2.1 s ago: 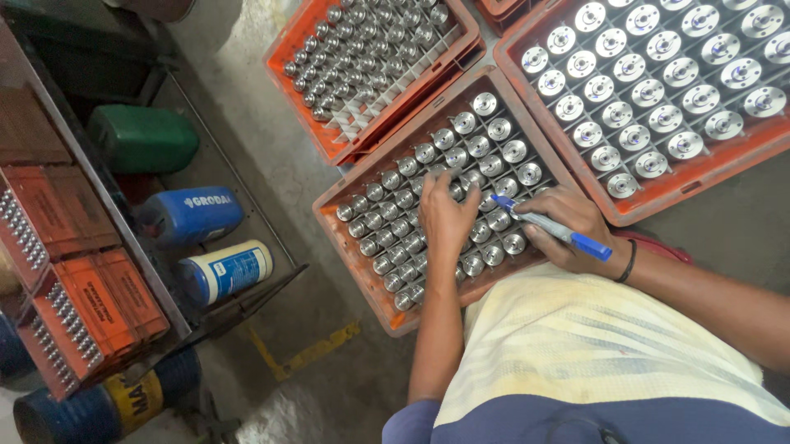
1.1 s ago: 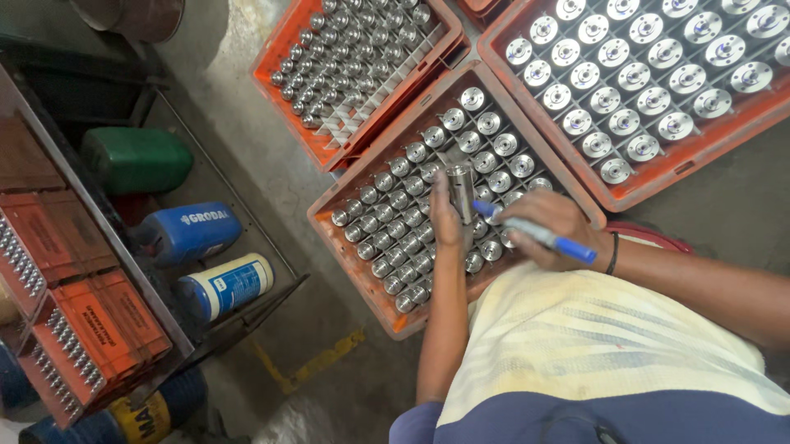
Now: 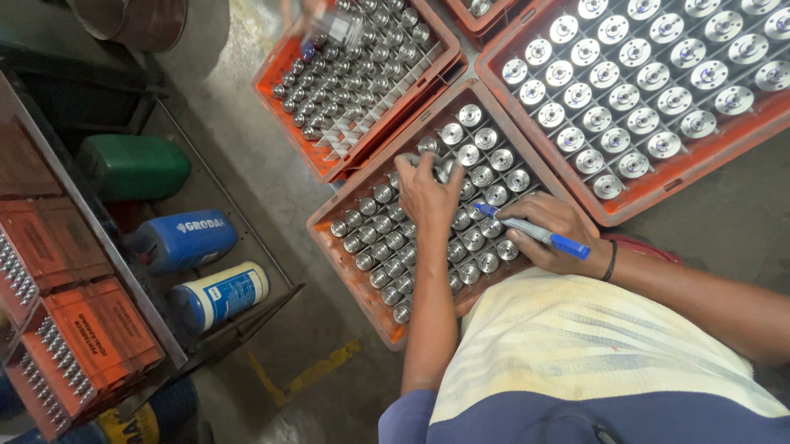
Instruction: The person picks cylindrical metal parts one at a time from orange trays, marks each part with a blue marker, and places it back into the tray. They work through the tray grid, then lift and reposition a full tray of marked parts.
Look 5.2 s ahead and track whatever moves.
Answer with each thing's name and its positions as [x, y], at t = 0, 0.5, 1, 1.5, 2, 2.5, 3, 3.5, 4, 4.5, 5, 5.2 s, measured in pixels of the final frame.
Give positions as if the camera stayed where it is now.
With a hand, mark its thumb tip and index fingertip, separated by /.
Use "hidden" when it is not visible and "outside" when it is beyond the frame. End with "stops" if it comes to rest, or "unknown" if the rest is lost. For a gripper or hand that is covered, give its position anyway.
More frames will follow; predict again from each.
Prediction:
blue and grey marker: [532, 231] [539, 226] [516, 260] [525, 243] [525, 236] [507, 241] [510, 253] [513, 239] [496, 249] [501, 252] [506, 243] [511, 239]
cylindrical metal part: [428, 147] [417, 163] [455, 200] [448, 198] [434, 150] stops
cylindrical metal part: [416, 165] [416, 165] [416, 165] [416, 165] [416, 165] [445, 207] [447, 212] [415, 164] stops
cylindrical metal part: [399, 179] [399, 179] [399, 179] [399, 179] [399, 179] [399, 179] [399, 179] [400, 178] [430, 209] [438, 217] [400, 178] [400, 178]
left hand: [459, 167]/[435, 157] [428, 158]/[404, 154] [431, 188]/[453, 179] [447, 175]/[446, 173] [432, 171]/[402, 167] [427, 192]/[448, 184] [438, 200]/[441, 181] [418, 184]/[387, 181] [411, 194]/[434, 185] [429, 204]/[436, 193] [423, 205]/[402, 195] [414, 201]/[395, 192]
right hand: [510, 232]/[503, 217] [516, 227]/[510, 211] [499, 255]/[488, 243] [503, 247]/[496, 234] [504, 240]/[496, 224] [487, 250]/[479, 236] [493, 256]/[483, 243] [495, 245]/[486, 231] [479, 257]/[467, 244] [485, 258]/[473, 244] [487, 250]/[477, 233] [490, 245]/[480, 230]

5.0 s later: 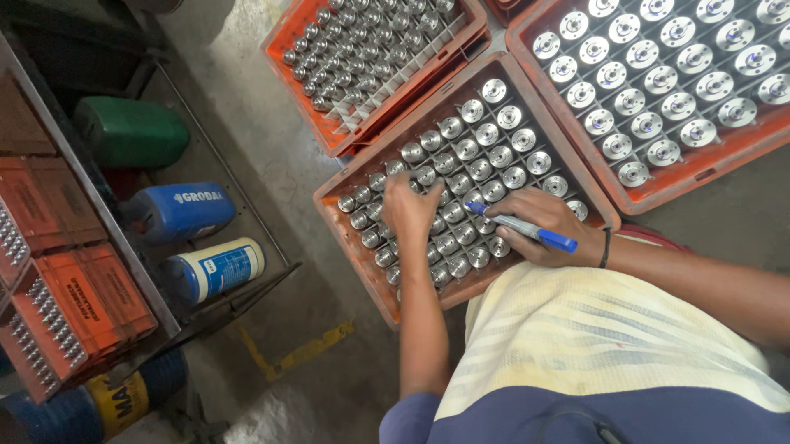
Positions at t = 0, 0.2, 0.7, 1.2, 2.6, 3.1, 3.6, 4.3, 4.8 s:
blue and grey marker: [521, 226] [527, 222] [514, 246] [533, 223] [602, 211] [599, 207] [602, 203] [599, 193] [509, 269]
cylindrical metal part: [423, 176] [412, 182] [451, 198] [441, 196] [330, 109] [341, 111] stops
cylindrical metal part: [346, 203] [346, 203] [346, 203] [346, 203] hidden hidden hidden [345, 201] [403, 239]
left hand: [433, 185]/[412, 174] [425, 179]/[406, 169] [428, 185]/[450, 172] [445, 186]/[434, 176] [324, 90]/[315, 85] [360, 113]/[330, 88] [300, 94]/[293, 93] [362, 206]/[337, 198] [375, 228]/[397, 213]
right hand: [501, 232]/[492, 214] [505, 227]/[496, 210] [495, 248]/[483, 234] [510, 225]/[502, 210] [580, 203]/[579, 185] [578, 199]/[576, 182] [580, 196]/[578, 178] [576, 188]/[573, 174] [492, 267]/[480, 252]

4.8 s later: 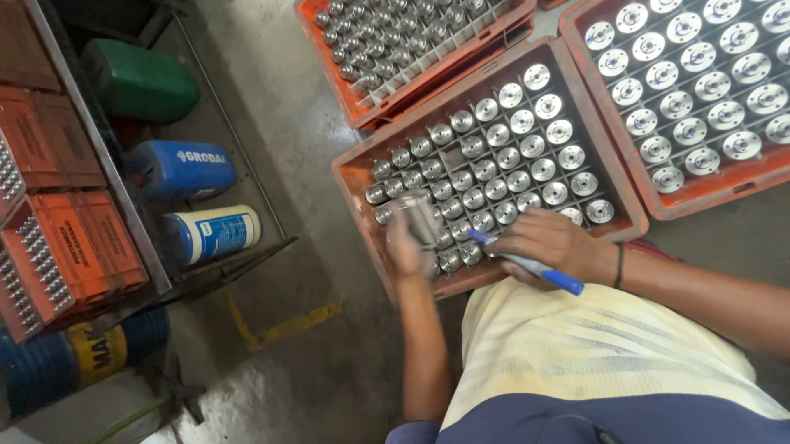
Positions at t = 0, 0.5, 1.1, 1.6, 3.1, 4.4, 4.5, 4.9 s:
blue and grey marker: [526, 261] [513, 253] [507, 233] [512, 237] hidden [619, 167] [606, 190] [515, 243]
cylindrical metal part: [420, 220] [440, 216] [444, 216] [448, 217] hidden [648, 81] stops
cylindrical metal part: hidden hidden hidden hidden hidden [372, 198] [360, 206] [449, 212]
left hand: [390, 205]/[413, 193] [400, 204]/[430, 188] [403, 204]/[437, 189] [404, 205]/[439, 189] [455, 225]/[451, 214] [381, 202]/[362, 192] [364, 210]/[351, 196] [417, 198]/[447, 186]
right hand: [508, 258]/[498, 241] [495, 251]/[482, 237] [488, 236]/[477, 217] [493, 239]/[484, 221] unknown

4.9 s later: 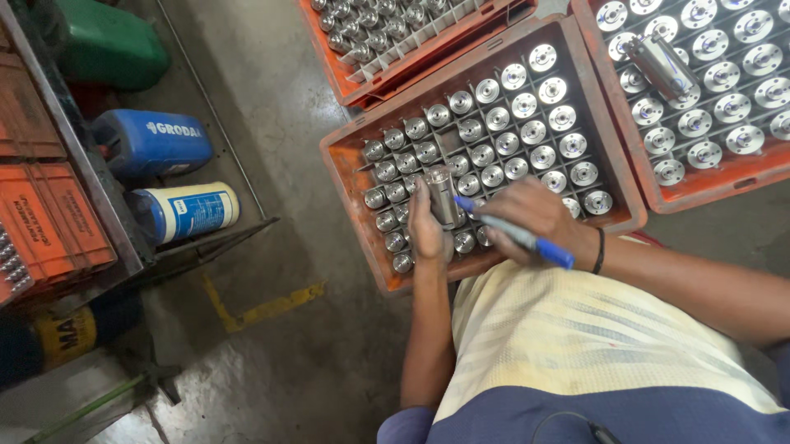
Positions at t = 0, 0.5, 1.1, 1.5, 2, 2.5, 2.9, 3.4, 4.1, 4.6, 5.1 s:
blue and grey marker: [513, 232] [525, 246] [547, 212] [530, 223] [505, 235] [509, 226] [514, 223] [501, 241] [505, 236] [513, 218] [512, 227]
cylindrical metal part: [373, 150] [373, 150] [371, 151] [364, 172] [439, 192] [372, 156] [374, 149] stops
cylindrical metal part: [393, 138] [393, 138] [393, 138] [393, 138] [393, 138] [393, 138] [392, 139] [401, 171] [433, 185] [391, 139] [393, 139]
cylindrical metal part: [415, 127] [415, 127] [415, 127] [415, 127] [415, 127] [415, 127] [415, 127] [415, 127] [415, 127] [415, 127] [396, 153]
left hand: [411, 182]/[442, 171] [444, 170]/[450, 164] [395, 160]/[365, 146] [359, 171]/[347, 153] [424, 175]/[432, 164] [386, 157]/[366, 145] [395, 150]/[371, 135] [371, 162]/[395, 149] [418, 169]/[428, 157] [405, 139]/[386, 123] [391, 144]/[390, 128]
right hand: [492, 235]/[479, 218] [503, 238]/[492, 220] [520, 211]/[513, 192] [504, 223]/[498, 208] [483, 238]/[475, 224] [486, 228]/[478, 211] [491, 224]/[483, 205] [483, 232]/[474, 216] [483, 234]/[474, 218] [489, 221]/[481, 203] [489, 225]/[481, 206]

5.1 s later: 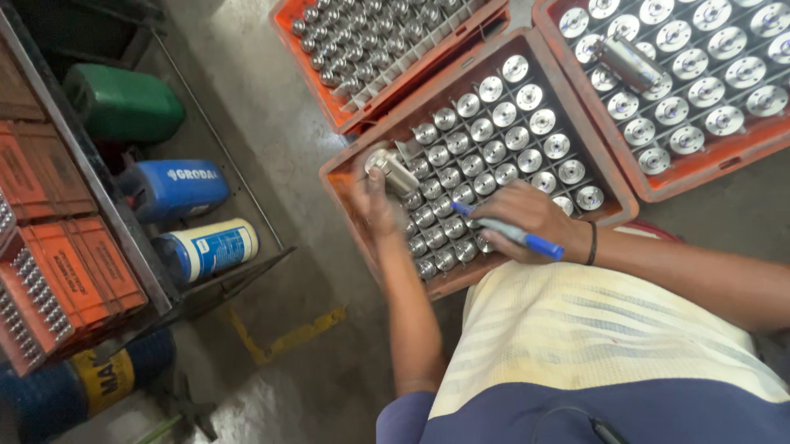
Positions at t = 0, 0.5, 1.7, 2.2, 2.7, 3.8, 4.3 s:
blue and grey marker: [507, 229] [502, 237] [499, 222] [506, 229] [513, 216] [506, 236] [528, 196]
cylindrical metal part: [391, 173] [439, 192] [406, 146] stops
cylindrical metal part: hidden hidden [432, 190] [443, 199] [400, 179] hidden hidden
cylindrical metal part: hidden hidden hidden hidden [416, 198] [441, 201] hidden
left hand: [385, 165]/[383, 150] [428, 175]/[430, 164] [407, 175]/[433, 163] [427, 182]/[430, 161] [434, 190]/[414, 185] [425, 185]/[435, 171] [454, 187]/[430, 173]
right hand: [486, 230]/[475, 213] [485, 234]/[476, 221] [479, 233]/[469, 218] [485, 236]/[475, 222] [489, 221]/[480, 204] [485, 239]/[477, 227] [504, 199]/[498, 182]

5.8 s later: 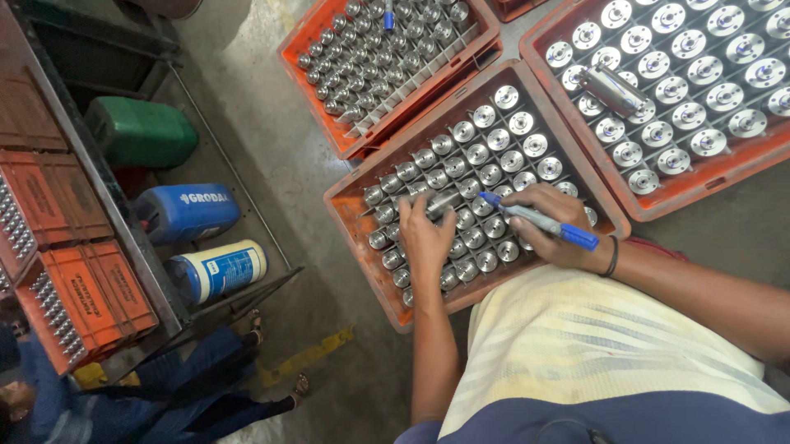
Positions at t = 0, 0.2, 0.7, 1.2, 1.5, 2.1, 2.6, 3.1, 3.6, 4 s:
blue and grey marker: [539, 220] [541, 216] [536, 240] [531, 247] [535, 244] [546, 224] [526, 251] [534, 229] [548, 218] [539, 230]
cylindrical metal part: hidden [450, 195] [432, 190] [468, 204] [458, 198] hidden hidden hidden hidden hidden
cylindrical metal part: hidden hidden hidden hidden hidden [444, 172] [466, 193] [450, 175] stops
left hand: [450, 210]/[433, 193] [466, 196]/[449, 184] [421, 192]/[436, 173] [453, 185]/[463, 177] [460, 186]/[456, 183] [458, 173]/[438, 163] [444, 176]/[470, 166] [459, 170]/[445, 164] [464, 178]/[451, 167] [416, 226]/[403, 218]
right hand: [513, 221]/[507, 205] [518, 217]/[511, 199] [515, 240]/[506, 225] [511, 247]/[503, 234] [514, 244]/[507, 229] [521, 225]/[516, 209] [506, 241]/[498, 227] [511, 234]/[504, 217] [523, 219]/[517, 202] [515, 230]/[509, 215]

